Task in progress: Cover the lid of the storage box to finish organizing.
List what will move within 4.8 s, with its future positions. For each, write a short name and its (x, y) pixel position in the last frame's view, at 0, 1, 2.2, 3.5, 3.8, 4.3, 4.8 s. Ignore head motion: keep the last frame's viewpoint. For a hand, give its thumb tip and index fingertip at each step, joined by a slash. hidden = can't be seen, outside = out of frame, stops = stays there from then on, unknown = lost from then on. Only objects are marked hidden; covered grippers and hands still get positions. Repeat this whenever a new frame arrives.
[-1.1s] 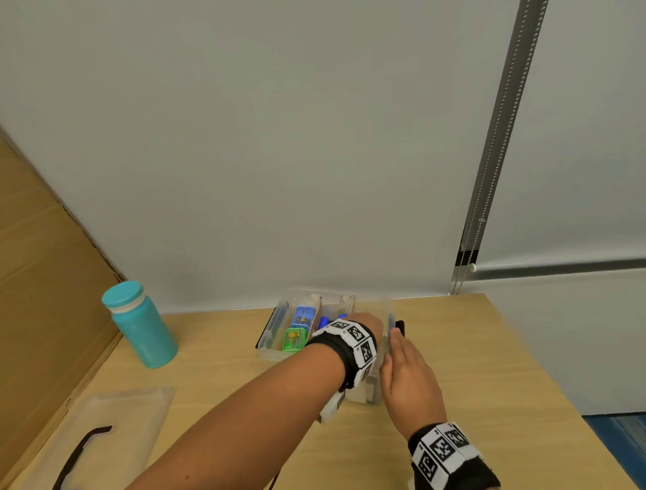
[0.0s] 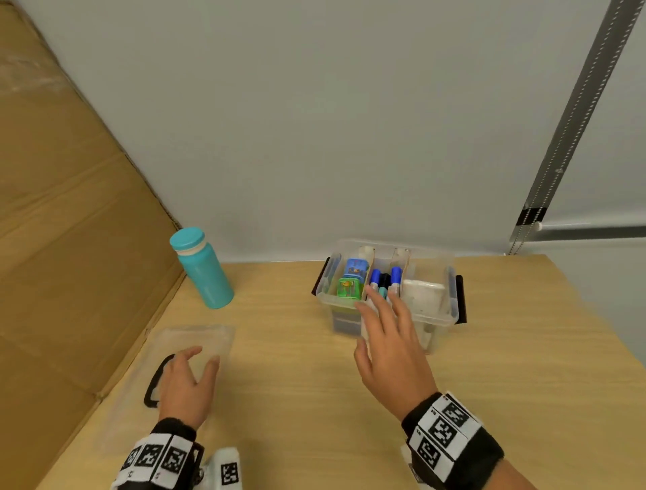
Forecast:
clear plastic lid with black handle: (170, 384) (178, 378) (367, 275) (361, 298) stops
left hand: (220, 357)/(206, 348) (164, 357)/(141, 349) (318, 254)/(309, 241) (313, 283)/(298, 264) (317, 282)/(302, 263) (339, 287)/(291, 263) (337, 288)/(301, 261)
right hand: (364, 340)/(363, 303) (207, 373)/(222, 339) (454, 250)/(447, 263) (388, 280)/(427, 269) (391, 283)/(427, 277) (378, 284)/(428, 263) (377, 284)/(428, 260)

